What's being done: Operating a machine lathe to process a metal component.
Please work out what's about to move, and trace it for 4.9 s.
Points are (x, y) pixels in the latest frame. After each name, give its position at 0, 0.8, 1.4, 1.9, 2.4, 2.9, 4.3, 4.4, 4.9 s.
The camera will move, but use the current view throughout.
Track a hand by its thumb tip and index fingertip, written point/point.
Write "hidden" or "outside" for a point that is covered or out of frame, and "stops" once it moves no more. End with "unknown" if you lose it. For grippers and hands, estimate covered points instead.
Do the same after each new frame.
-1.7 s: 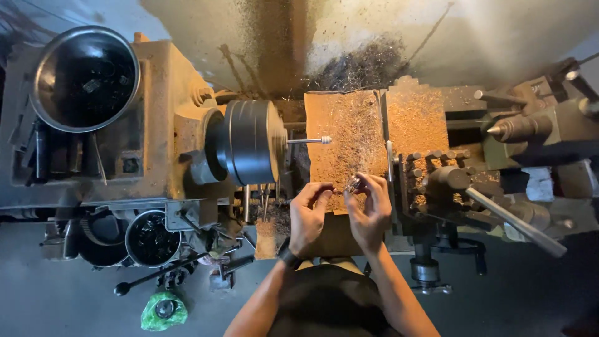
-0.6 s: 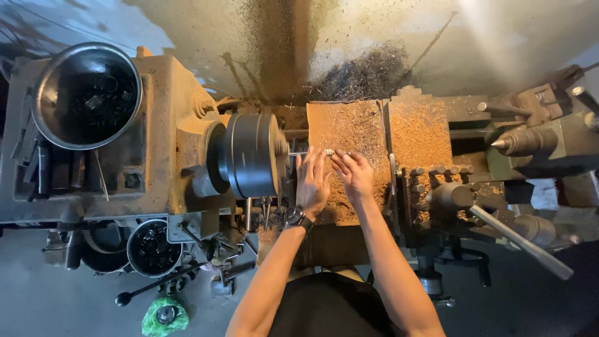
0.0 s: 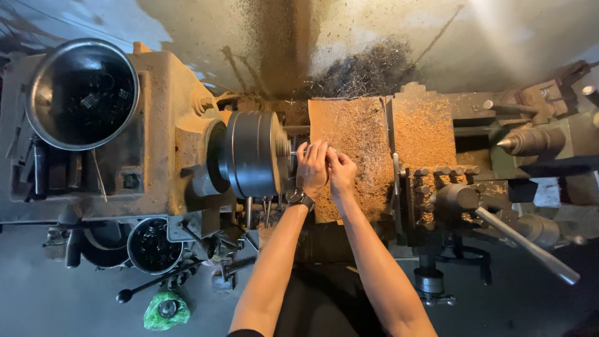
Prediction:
small metal ring: (328, 152) (328, 153) (328, 154) (329, 152) hidden hidden (343, 210) (340, 210) hidden
left hand: (327, 153)/(325, 143) (326, 153)/(327, 140) (326, 152)/(327, 142) (328, 154)/(327, 142) (328, 152)/(327, 141) (326, 153)/(326, 140) (328, 218)/(330, 211) (328, 218)/(329, 211) (109, 163)/(134, 148)
right hand: (330, 150)/(325, 153) (331, 148)/(325, 153) (331, 149)/(327, 150) (331, 151)/(327, 149) (331, 150)/(327, 151) (330, 148)/(325, 153) (339, 216)/(349, 197) (335, 218)/(345, 201) (293, 249)/(297, 219)

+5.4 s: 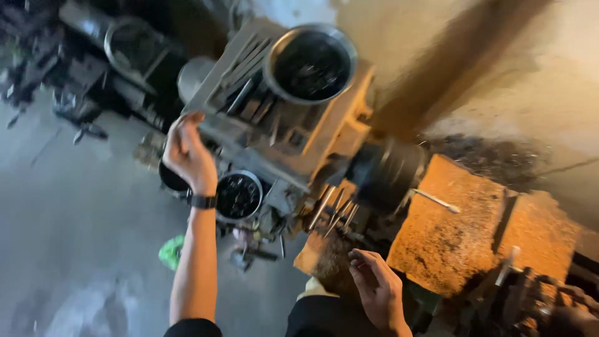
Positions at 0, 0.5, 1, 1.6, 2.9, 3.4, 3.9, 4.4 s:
small metal ring: hidden hidden hidden (438, 269) (456, 207) stops
left hand: (194, 121)/(201, 112) (233, 204)/(227, 194) (242, 212)/(242, 213) (441, 282)/(445, 259) (460, 208)/(465, 200) stops
right hand: (355, 267)/(357, 252) (299, 270)/(299, 257) (319, 263)/(321, 253) (441, 276)/(436, 265) (456, 210)/(451, 204) (453, 206)/(444, 206) stops

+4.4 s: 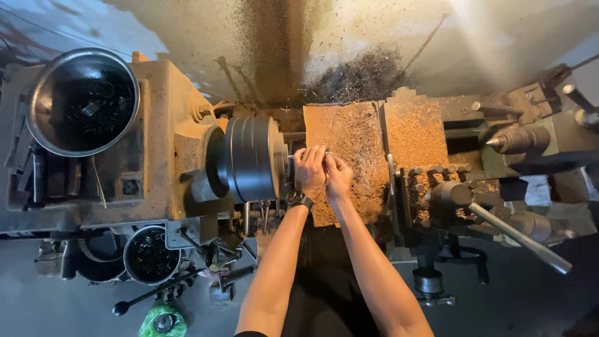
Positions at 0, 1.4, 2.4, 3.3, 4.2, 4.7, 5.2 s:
small metal ring: (327, 154) (327, 154) (326, 153) (327, 155) (327, 154) (350, 170) (359, 178)
left hand: (325, 155)/(324, 146) (324, 155)/(323, 145) (324, 155)/(324, 145) (324, 156)/(324, 146) (326, 156)/(326, 145) (333, 197)/(332, 187) (329, 202)/(329, 193)
right hand: (330, 153)/(324, 158) (328, 153)/(322, 155) (329, 153)/(324, 157) (329, 156)/(323, 154) (328, 155)/(323, 153) (344, 172)/(354, 161) (347, 174)/(353, 166)

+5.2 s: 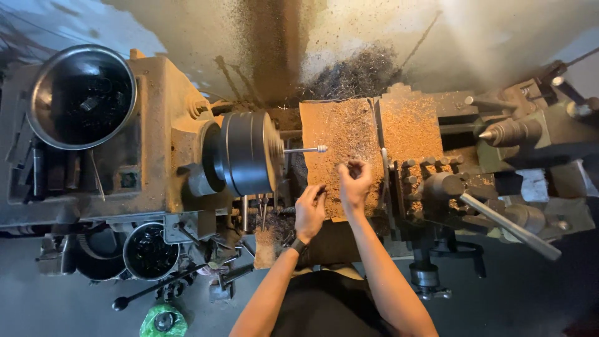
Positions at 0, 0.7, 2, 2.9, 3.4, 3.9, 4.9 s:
small metal ring: (354, 169) (322, 149) (323, 149) (322, 148) (320, 146) hidden hidden
left hand: (324, 194)/(324, 185) (320, 150)/(317, 141) stops
right hand: (341, 166)/(348, 158) (324, 151)/(322, 142) (324, 150)/(321, 148) (325, 149)/(320, 148) (323, 150)/(319, 149) (324, 146)/(318, 146) (324, 146)/(320, 151)

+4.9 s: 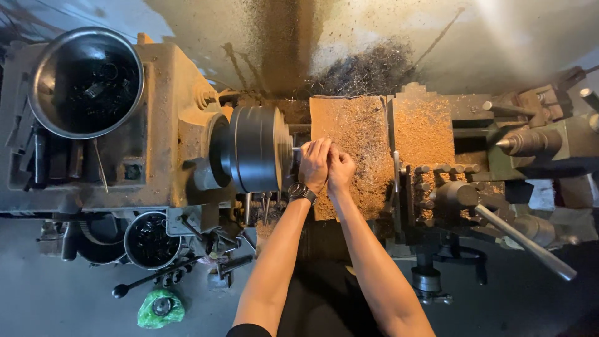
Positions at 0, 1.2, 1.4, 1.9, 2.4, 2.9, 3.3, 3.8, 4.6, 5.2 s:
small metal ring: hidden hidden (332, 148) (352, 165) (364, 204) (214, 190) hidden hidden hidden hidden
left hand: (329, 150)/(330, 138) (329, 148)/(329, 137) (332, 149)/(332, 141) (340, 189)/(339, 172) (351, 211)/(354, 202) (235, 180)/(224, 172) (58, 76)/(34, 73) (35, 99)/(8, 86) (169, 251)/(165, 252) (247, 262)/(251, 260)
right hand: (334, 146)/(329, 151) (333, 147)/(329, 151) (338, 148)/(333, 144) (354, 157)/(352, 157) (362, 213)/(375, 197) (300, 224)/(310, 191) (265, 236)/(260, 220) (235, 249)/(230, 232) (183, 302)/(177, 289) (261, 266)/(253, 246)

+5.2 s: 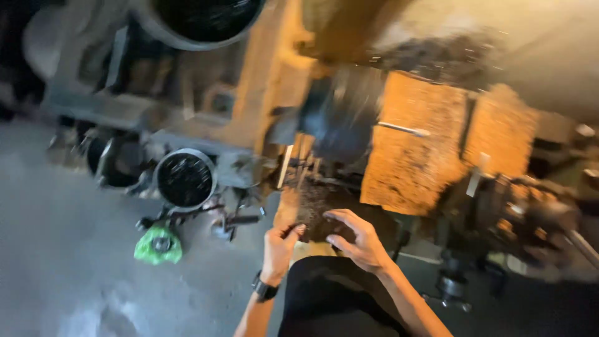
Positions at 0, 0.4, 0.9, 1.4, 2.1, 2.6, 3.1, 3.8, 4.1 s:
small metal ring: hidden (405, 221) (425, 139) (417, 134) (421, 133) (423, 131) (422, 131) (424, 132) (418, 131)
left hand: (301, 228)/(304, 227) (402, 219)/(405, 220) (426, 157)/(432, 129) (423, 135)/(425, 123) (424, 133)/(426, 124) stops
right hand: (330, 238)/(327, 215) (405, 232)/(405, 211) (429, 141)/(424, 136) (411, 138)/(406, 132) (417, 134)/(410, 132) (421, 135)/(414, 129) (419, 133)/(410, 131) (421, 134)/(415, 130) (416, 130)/(406, 135)

